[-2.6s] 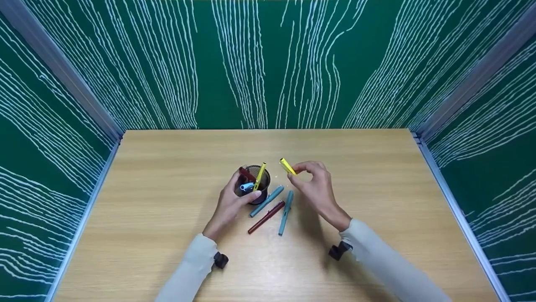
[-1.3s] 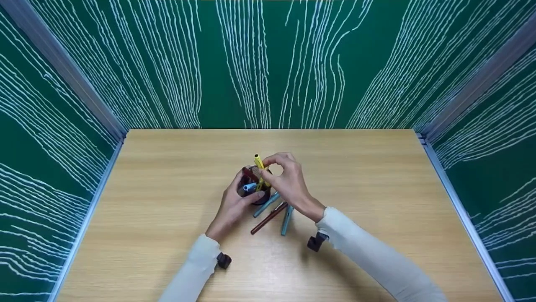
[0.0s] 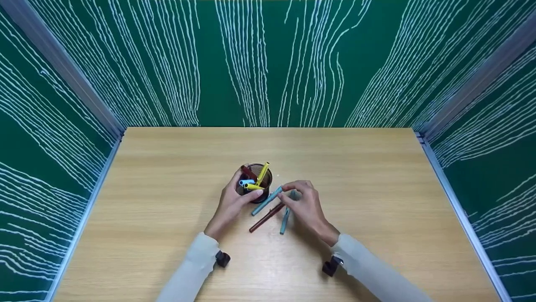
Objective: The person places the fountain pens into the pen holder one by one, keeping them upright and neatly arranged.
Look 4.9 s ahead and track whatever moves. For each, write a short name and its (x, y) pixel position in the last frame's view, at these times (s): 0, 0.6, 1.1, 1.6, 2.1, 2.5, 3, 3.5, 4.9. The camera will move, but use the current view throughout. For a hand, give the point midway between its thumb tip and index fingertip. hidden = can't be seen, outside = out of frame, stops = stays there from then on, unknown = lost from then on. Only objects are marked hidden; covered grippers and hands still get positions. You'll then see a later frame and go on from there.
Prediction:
light blue fountain pen: (287, 213) (287, 212) (289, 212) (299, 208) (302, 206) (309, 199) (316, 188) (312, 179) (281, 170)
right hand: (291, 190) (300, 199) (300, 202) (307, 204) (309, 203) (317, 197) (325, 188) (322, 179) (290, 168)

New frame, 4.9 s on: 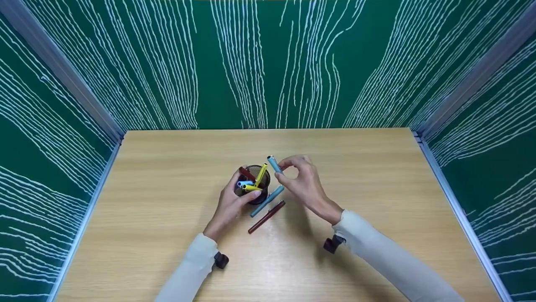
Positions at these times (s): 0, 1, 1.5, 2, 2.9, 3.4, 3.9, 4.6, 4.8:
light blue fountain pen: (279, 171) (258, 170) (256, 177) (255, 184) stops
dark red fountain pen: (267, 216) (267, 216) (267, 216) (267, 216) (267, 216) (266, 217) (270, 225) (284, 232) (288, 230)
right hand: (287, 169) (267, 166) (264, 174) (271, 176) (289, 202) (280, 211) (278, 224) (292, 218) (296, 218)

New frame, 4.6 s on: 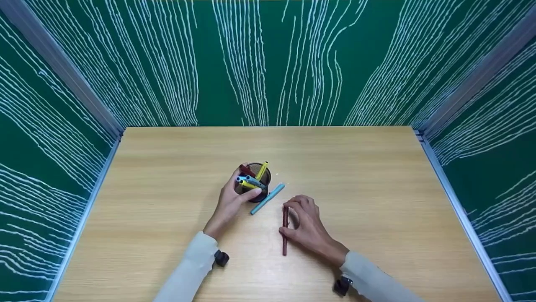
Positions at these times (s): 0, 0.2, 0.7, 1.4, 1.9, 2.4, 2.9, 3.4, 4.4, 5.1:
dark red fountain pen: (285, 230) (289, 228) (288, 224) (291, 220) (299, 200) (294, 176) (282, 170) (270, 163) (257, 174) (255, 177)
right hand: (292, 216) (296, 216) (294, 222) (297, 219) (306, 200) (303, 177) (291, 168) (279, 160) (269, 168) (283, 184)

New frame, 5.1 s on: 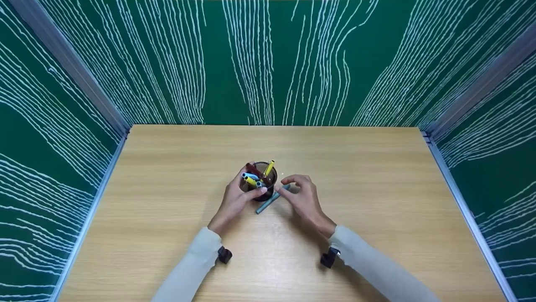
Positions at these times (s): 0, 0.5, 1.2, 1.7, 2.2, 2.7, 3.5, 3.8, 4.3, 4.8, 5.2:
light blue fountain pen: (273, 198) (272, 199) (279, 212) (294, 219) (294, 214) (295, 211) (305, 192) (302, 186) (295, 174) (290, 167) (281, 163)
right hand: (289, 184) (284, 194) (286, 206) (300, 209) (298, 214) (301, 210) (311, 191) (309, 185) (303, 174) (298, 163) (289, 159)

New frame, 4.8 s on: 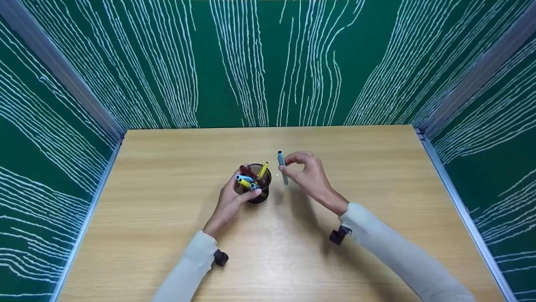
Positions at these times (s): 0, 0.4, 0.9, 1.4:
light blue fountain pen: (283, 168) (274, 164) (268, 161) (264, 161)
right hand: (291, 164) (282, 160) (276, 157) (273, 157)

